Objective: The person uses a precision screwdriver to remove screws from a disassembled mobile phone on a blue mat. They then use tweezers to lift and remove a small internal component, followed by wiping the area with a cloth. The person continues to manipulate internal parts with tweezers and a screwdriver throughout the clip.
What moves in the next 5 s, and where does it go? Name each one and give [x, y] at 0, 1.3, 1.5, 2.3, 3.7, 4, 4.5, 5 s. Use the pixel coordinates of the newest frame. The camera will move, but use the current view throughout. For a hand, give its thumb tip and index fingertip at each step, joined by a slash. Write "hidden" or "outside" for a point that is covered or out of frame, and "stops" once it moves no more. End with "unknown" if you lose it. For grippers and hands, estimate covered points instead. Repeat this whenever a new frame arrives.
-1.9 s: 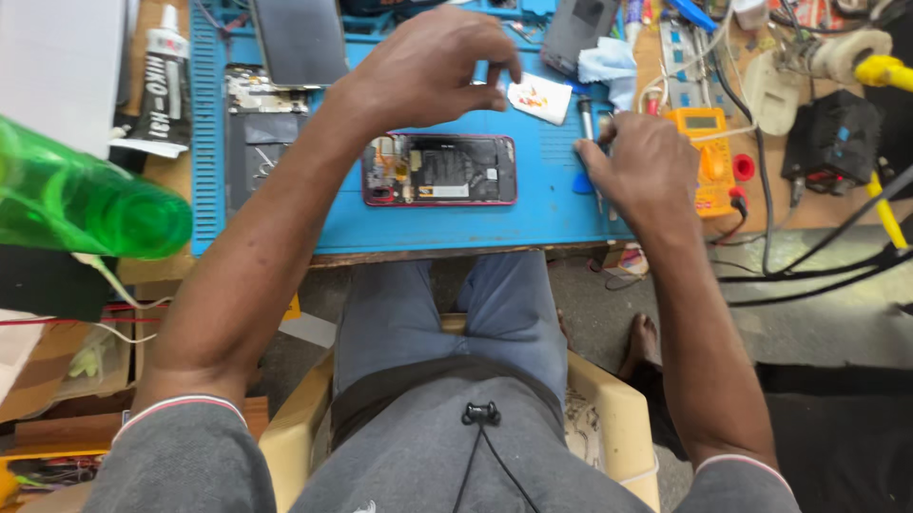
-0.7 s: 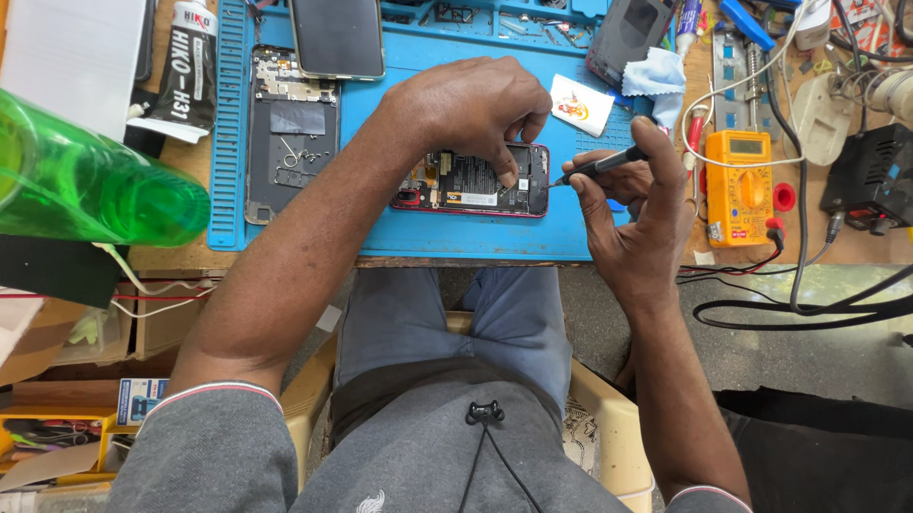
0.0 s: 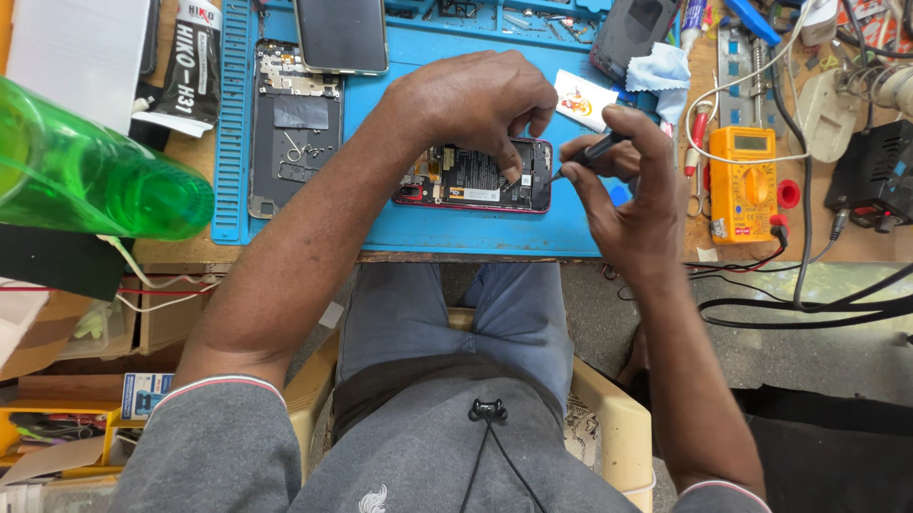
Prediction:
black and silver precision screwdriver: [592, 151] [610, 143] [603, 145] [634, 148] [603, 139] [596, 138] [610, 130] [609, 129]
left hand: [505, 179]/[524, 134] [585, 190]/[632, 101] [575, 176]/[626, 105] [541, 144]/[563, 146] [512, 175]/[521, 138] [510, 173]/[522, 132] [584, 179]/[622, 81] [582, 165]/[604, 89]
right hand: [561, 168]/[613, 115] [587, 161]/[625, 99] [587, 164]/[626, 103] [604, 165]/[714, 90] [580, 147]/[644, 86] [561, 147]/[616, 74] [582, 147]/[618, 68] [578, 152]/[625, 71]

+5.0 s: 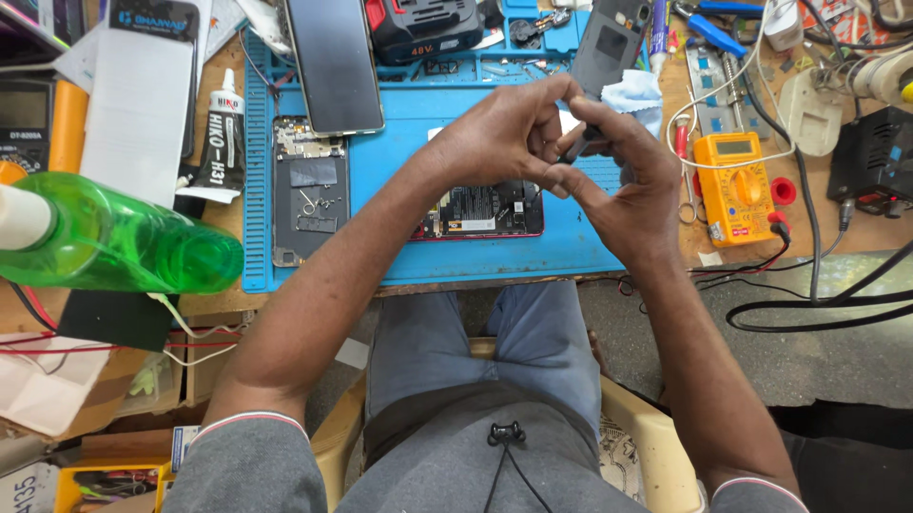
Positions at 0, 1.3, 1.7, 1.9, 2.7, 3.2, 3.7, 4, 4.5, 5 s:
black and silver precision screwdriver: [579, 145] [630, 149] [698, 167] [628, 162] [557, 136] [545, 139] [538, 126] [549, 125] [555, 123] [568, 131]
left hand: [562, 181]/[572, 110] [549, 198]/[549, 189] [565, 196]/[581, 199] [508, 180]/[518, 151] [495, 202]/[503, 164] [504, 189]/[510, 152] [552, 156]/[572, 93] [546, 176]/[573, 87] [544, 149]/[554, 92] [534, 147]/[552, 104]
right hand: [552, 169]/[580, 95] [605, 167]/[705, 99] [671, 183]/[797, 132] [602, 175]/[691, 115] [542, 151]/[587, 84] [528, 160]/[548, 83] [535, 144]/[546, 69] [534, 143]/[554, 72] [552, 140]/[578, 76] [554, 155]/[591, 85]

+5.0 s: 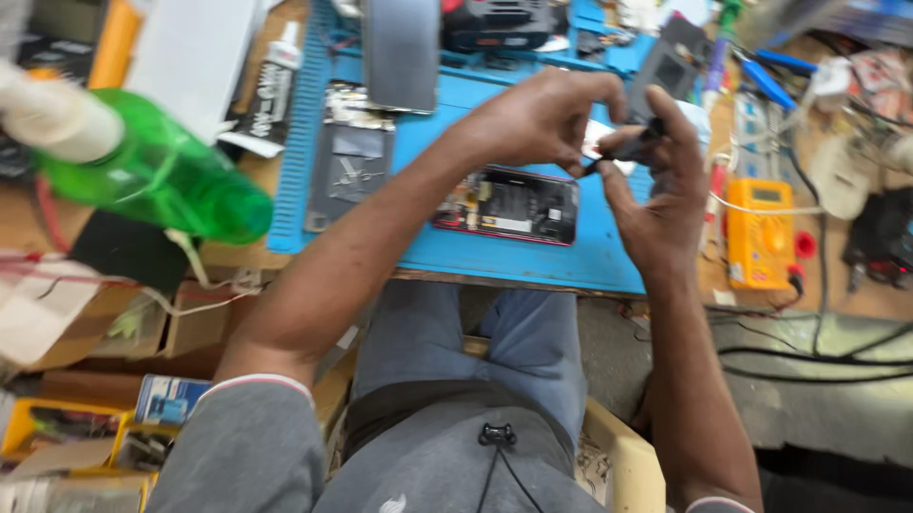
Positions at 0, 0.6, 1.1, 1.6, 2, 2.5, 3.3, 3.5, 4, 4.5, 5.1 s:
black and silver precision screwdriver: [623, 148] [642, 144] [617, 150] [613, 150] [611, 150] [603, 143] [642, 148] [674, 156] [720, 190] [623, 153] [621, 152]
left hand: [582, 159]/[610, 119] [557, 182]/[568, 174] [540, 165]/[553, 160] [535, 168]/[549, 163] [535, 169]/[549, 166] [535, 167]/[548, 166] [553, 186]/[563, 174] [575, 191]/[577, 184] [578, 174]/[589, 168] [538, 197]/[543, 170] [538, 197]/[544, 172]
right hand: [602, 169]/[659, 107] [621, 163]/[715, 105] [598, 162]/[661, 102] [597, 162]/[661, 103] [597, 162]/[661, 102] [582, 167]/[634, 96] [613, 162]/[726, 100] [644, 168]/[767, 131] [689, 203]/[821, 176] [601, 164]/[673, 107] [593, 160]/[662, 104]

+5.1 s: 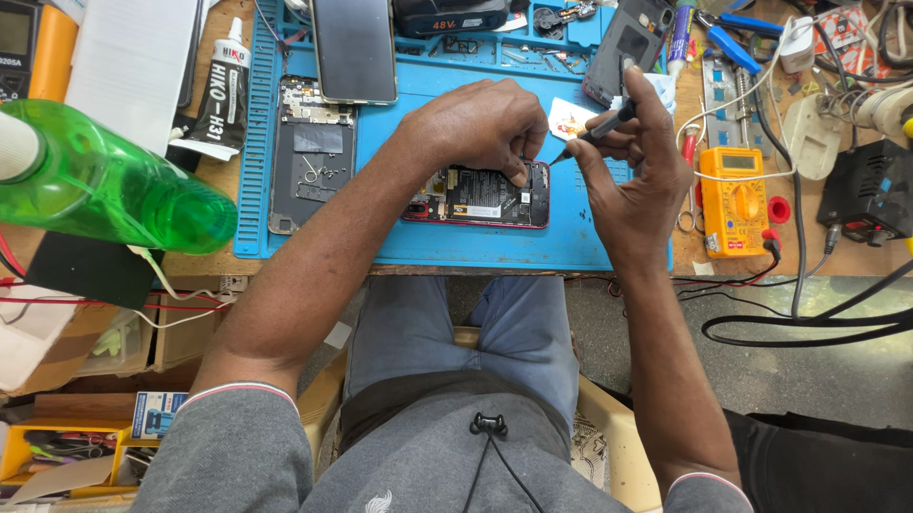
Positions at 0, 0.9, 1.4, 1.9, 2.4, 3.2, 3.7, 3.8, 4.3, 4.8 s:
black and silver precision screwdriver: [596, 133] [592, 120] [595, 121] [589, 119] [592, 122] [611, 123] [714, 144] [719, 157] [605, 137] [590, 140]
left hand: [519, 184]/[522, 158] [588, 147]/[612, 70] [582, 150]/[605, 79] [575, 160]/[587, 89] [575, 155]/[600, 89] [533, 150]/[545, 145] [579, 193]/[586, 190] [583, 201]/[596, 198] [525, 183]/[533, 156] [522, 183]/[531, 157]
right hand: [569, 142]/[633, 81] [587, 128]/[613, 61] [586, 128]/[620, 59] [578, 145]/[609, 68] [578, 144]/[622, 66] [587, 142]/[678, 64] [679, 156]/[833, 120] [685, 167]/[833, 135] [581, 157]/[656, 98] [556, 152]/[623, 95]

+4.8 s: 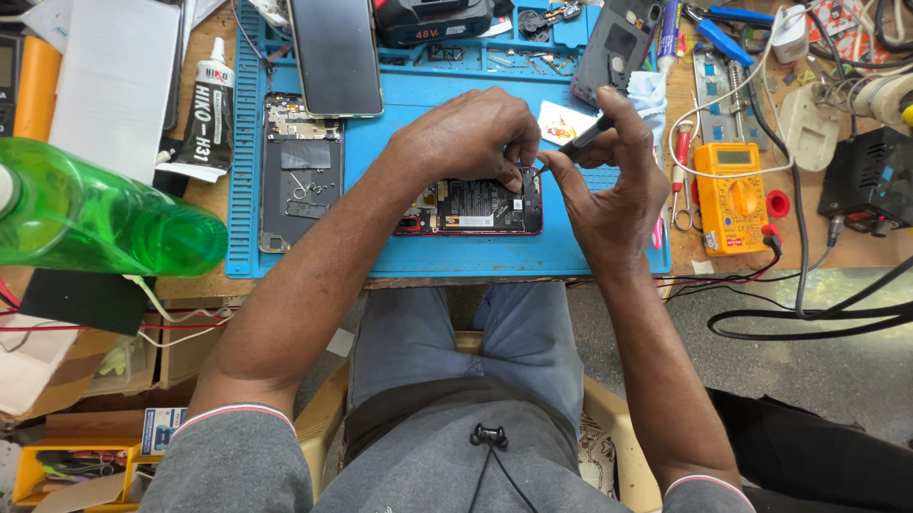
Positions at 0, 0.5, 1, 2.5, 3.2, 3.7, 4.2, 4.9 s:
black and silver precision screwdriver: [576, 144] [601, 144] [549, 155] [580, 135] [667, 124] [720, 172] [680, 168] [680, 168]
metal tweezers: [644, 208] [644, 208] [644, 208] [644, 208] [644, 208] [644, 208] [638, 178] [638, 225]
left hand: [513, 189]/[521, 164] [539, 167]/[585, 117] [453, 145]/[483, 117] [553, 176]/[575, 122] [549, 176]/[549, 176] [558, 178]/[574, 159] [493, 245]/[520, 162] [518, 199]/[524, 180]
right hand: [544, 158]/[606, 98] [560, 161]/[585, 124] [538, 178]/[571, 113] [559, 165]/[605, 88] [623, 152]/[743, 95] [669, 194]/[692, 152] [632, 183]/[647, 174] [633, 189]/[634, 177]

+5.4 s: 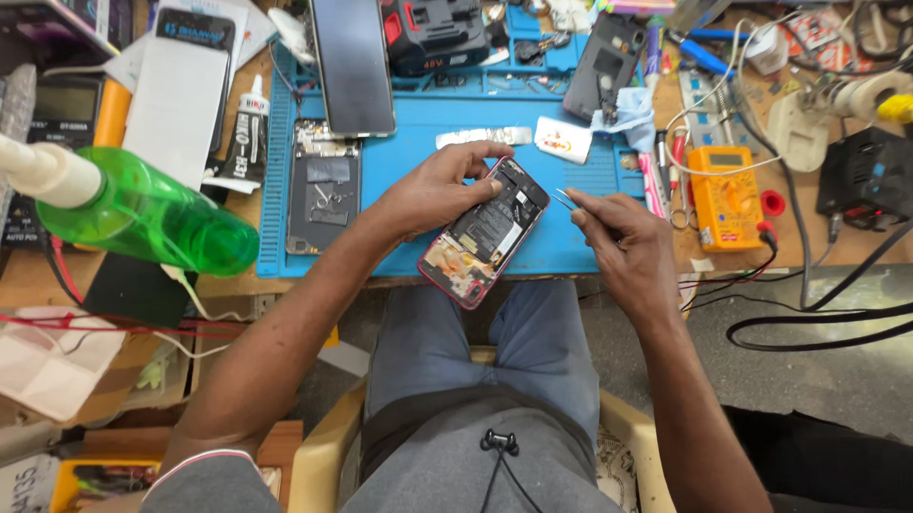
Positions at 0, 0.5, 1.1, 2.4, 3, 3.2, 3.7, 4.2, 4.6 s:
opened red phone: [484, 232] [482, 237] [483, 238] [484, 239] [484, 233] [483, 234] [467, 217] [461, 196] [470, 195]
metal tweezers: [585, 214] [567, 217] [552, 222] [534, 204] [587, 198] [609, 208] [621, 210] stops
light blue cloth: [628, 115] [628, 115] [628, 115] [628, 115] [628, 115] [628, 115] [628, 115] [628, 115] [674, 91]
left hand: [499, 189]/[512, 158] [491, 195]/[501, 161] [495, 194]/[503, 164] [493, 193]/[500, 159] [493, 190]/[496, 162] [496, 191]/[507, 162] [506, 231]/[508, 150] [480, 229]/[507, 154] [495, 232]/[501, 159]
right hand: [575, 218]/[573, 192] [547, 217]/[549, 207] [541, 218]/[547, 211] [513, 197]/[521, 191] [568, 202]/[571, 183] [603, 209]/[609, 185] [618, 181]/[632, 168] [628, 195]/[631, 160] [686, 188]/[679, 158]

